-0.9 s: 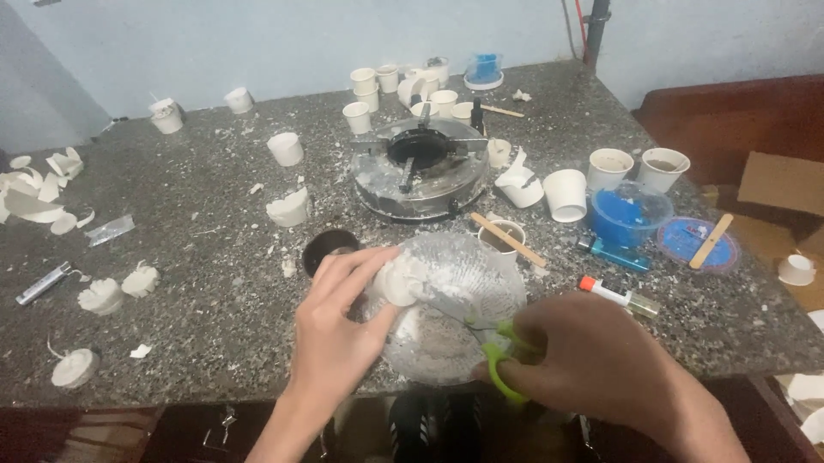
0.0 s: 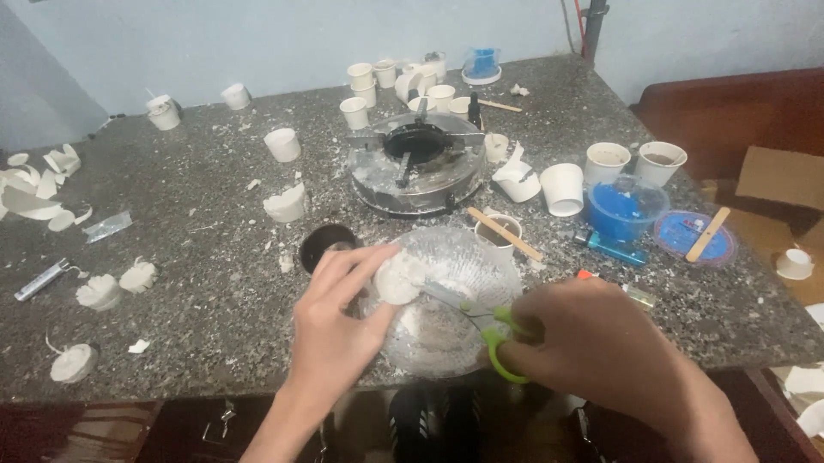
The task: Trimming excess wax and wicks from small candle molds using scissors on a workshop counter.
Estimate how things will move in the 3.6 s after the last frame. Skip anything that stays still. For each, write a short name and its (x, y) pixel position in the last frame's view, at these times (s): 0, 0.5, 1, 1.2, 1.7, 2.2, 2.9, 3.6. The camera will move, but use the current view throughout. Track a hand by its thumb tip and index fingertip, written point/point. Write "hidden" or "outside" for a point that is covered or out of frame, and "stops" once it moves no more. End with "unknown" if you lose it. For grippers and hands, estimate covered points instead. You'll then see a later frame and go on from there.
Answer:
small white wax candle with wick: (399, 278) (412, 278) (395, 273) (391, 269) (382, 257) (379, 257) (372, 256) (371, 255)
green-handled scissors: (482, 323) (474, 328) (488, 317) (491, 319) (474, 315) (476, 302) (474, 287) (480, 300)
left hand: (411, 297)/(395, 247) (418, 295)/(406, 248) (410, 299)/(388, 245) (413, 298)/(385, 244) (365, 263)/(390, 232) (360, 260)/(391, 232) (357, 261)/(362, 215) (389, 292)/(363, 218)
right hand: (512, 347)/(559, 351) (489, 366)/(544, 365) (511, 334)/(560, 342) (514, 337)/(569, 352) (484, 342)/(537, 362) (476, 325)/(512, 340) (462, 320)/(515, 342) (460, 334)/(515, 360)

